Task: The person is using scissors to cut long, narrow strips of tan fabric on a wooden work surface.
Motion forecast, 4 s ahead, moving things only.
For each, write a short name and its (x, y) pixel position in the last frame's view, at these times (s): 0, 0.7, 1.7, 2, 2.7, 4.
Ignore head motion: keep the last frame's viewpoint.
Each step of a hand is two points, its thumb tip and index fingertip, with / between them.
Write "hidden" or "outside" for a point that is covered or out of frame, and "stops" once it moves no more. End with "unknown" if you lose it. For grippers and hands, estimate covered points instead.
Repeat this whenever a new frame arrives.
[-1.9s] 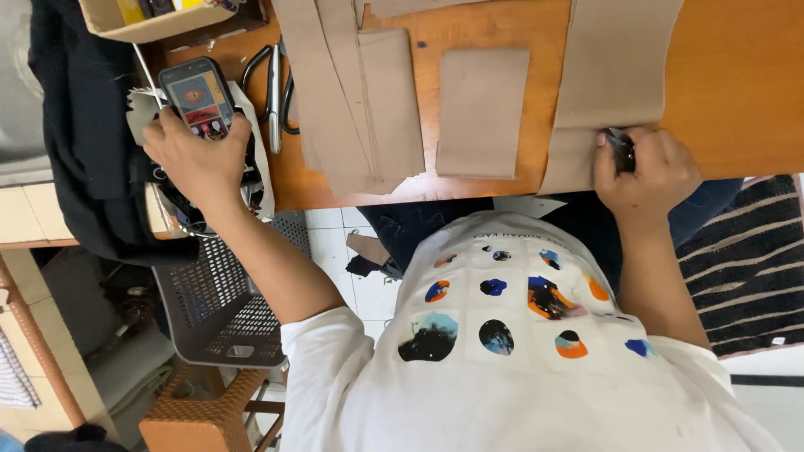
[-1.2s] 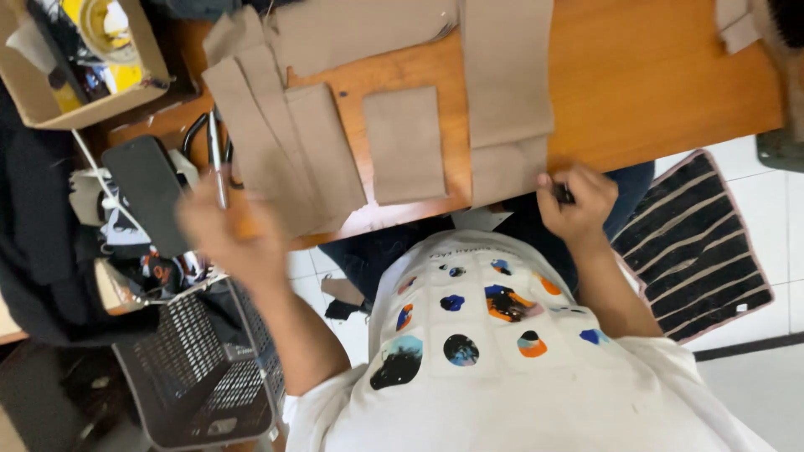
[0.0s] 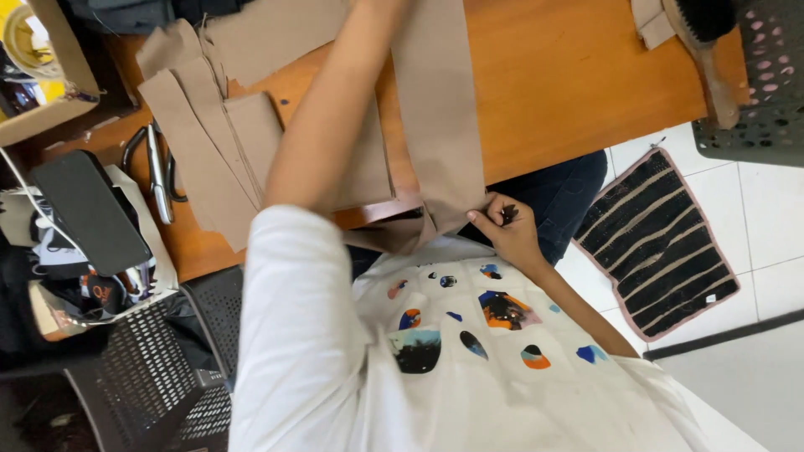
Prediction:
black thread snips: (507, 213) (506, 244) (539, 232) (541, 232) (584, 224) (569, 204)
long tan fabric strip: (440, 119) (435, 165) (442, 184) (445, 171) (469, 165) (457, 149)
right hand: (467, 211)/(500, 226) (471, 243)/(503, 260) (502, 229)/(523, 249) (494, 234)/(530, 251) (556, 213)/(557, 239) (538, 204)/(532, 207)

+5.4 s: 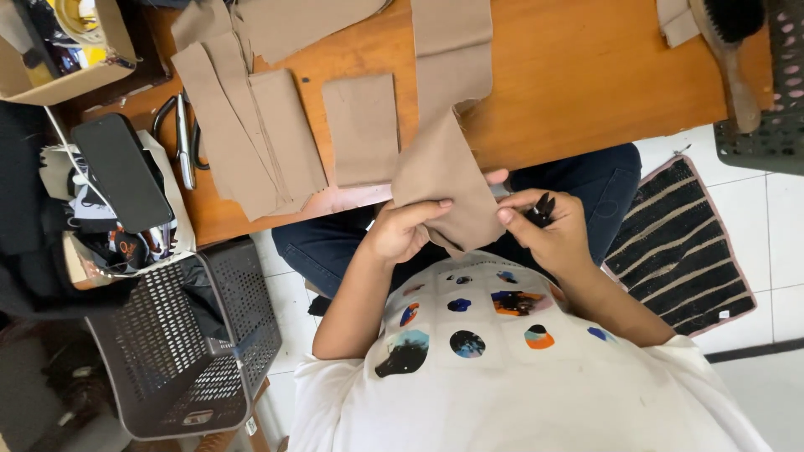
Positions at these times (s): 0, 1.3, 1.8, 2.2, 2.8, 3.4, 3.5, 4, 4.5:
black thread snips: (540, 211) (552, 201) (532, 233) (522, 235) (517, 234) stops
left hand: (450, 206)/(473, 182) (462, 212)/(468, 194) (457, 203)/(458, 170) (459, 202)/(459, 171) (460, 203)/(457, 170) (464, 206)/(457, 168) (464, 205)/(457, 167) (469, 204)/(458, 167) (515, 206)/(473, 169)
right hand: (498, 213)/(501, 208) (513, 202)/(511, 201) (537, 217)/(507, 236) (528, 215)/(502, 245) (521, 214)/(507, 252) stops

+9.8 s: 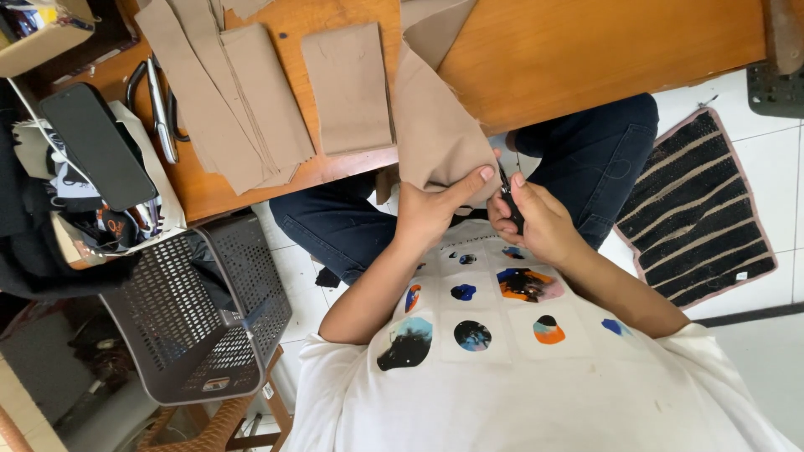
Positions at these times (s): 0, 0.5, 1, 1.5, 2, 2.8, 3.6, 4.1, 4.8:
left hand: (526, 155)/(488, 152) (519, 170)/(485, 147) (523, 172)/(486, 150) (493, 162)/(472, 129) (474, 171)/(453, 137) (488, 182)/(471, 147) (487, 184)/(468, 149) (492, 187)/(472, 151) (494, 188)/(481, 156)
right hand: (515, 172)/(501, 217) (515, 173)/(500, 216) (515, 172)/(501, 217) (515, 173)/(502, 219) (519, 171)/(506, 212) (515, 166)/(499, 208) (513, 164)/(503, 210) (514, 162)/(504, 206) (515, 154)/(503, 209)

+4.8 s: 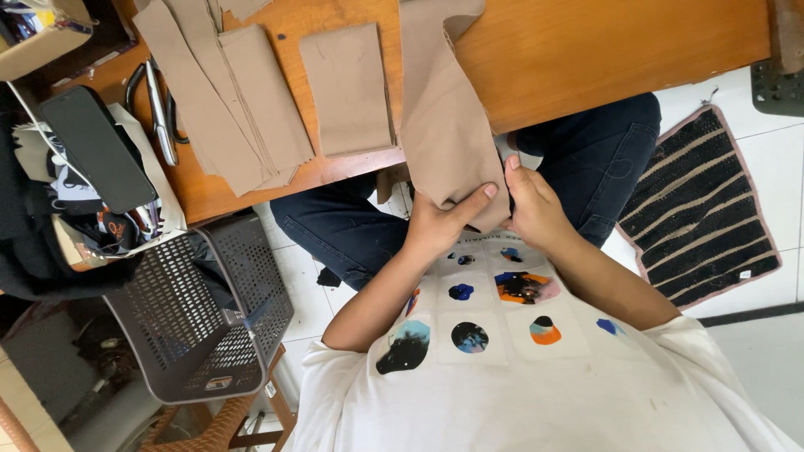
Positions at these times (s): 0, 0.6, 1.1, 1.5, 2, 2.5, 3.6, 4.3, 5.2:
black thread snips: (507, 186) (515, 179) (512, 179) (511, 176) (513, 173) (514, 171) (515, 171) (514, 170) (514, 159)
left hand: (492, 187)/(480, 154) (498, 194)/(486, 158) (496, 194)/(485, 159) (498, 195)/(486, 161) (500, 198)/(488, 161) stops
right hand: (514, 153)/(502, 209) (519, 151)/(513, 201) (518, 146)/(502, 193) (521, 140)/(495, 188) (524, 135)/(488, 183) (520, 134)/(502, 178) (519, 132)/(501, 171) (520, 129)/(491, 164) (528, 131)/(502, 170)

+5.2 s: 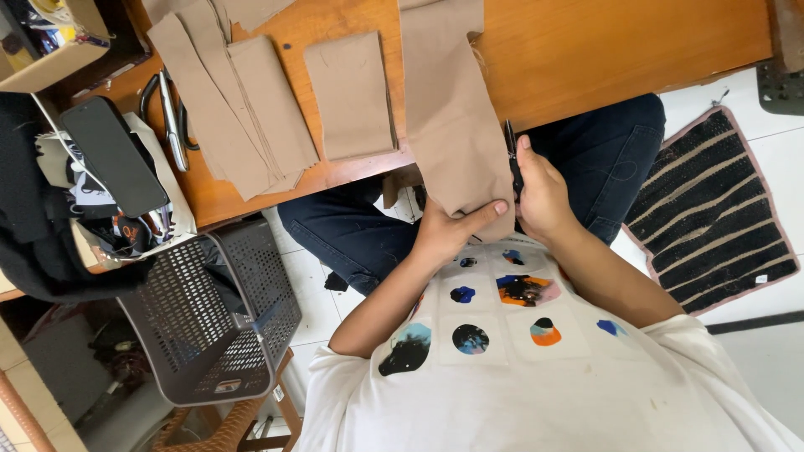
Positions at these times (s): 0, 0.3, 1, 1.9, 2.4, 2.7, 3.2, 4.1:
black thread snips: (514, 161) (531, 138) (543, 141) (551, 190) (532, 211) stops
left hand: (504, 203)/(490, 166) (509, 205)/(495, 168) (475, 207)/(469, 178) (447, 169)/(464, 152) (439, 167)/(465, 152) (443, 170)/(468, 156) (444, 172)/(469, 156) (451, 174)/(478, 159)
right hand: (527, 133)/(502, 171) (519, 147)/(501, 149) (512, 144)/(511, 145) (560, 170)/(528, 199) (534, 192)/(518, 223) (538, 187)/(519, 222) (538, 182)/(522, 220) (539, 176)/(522, 217)

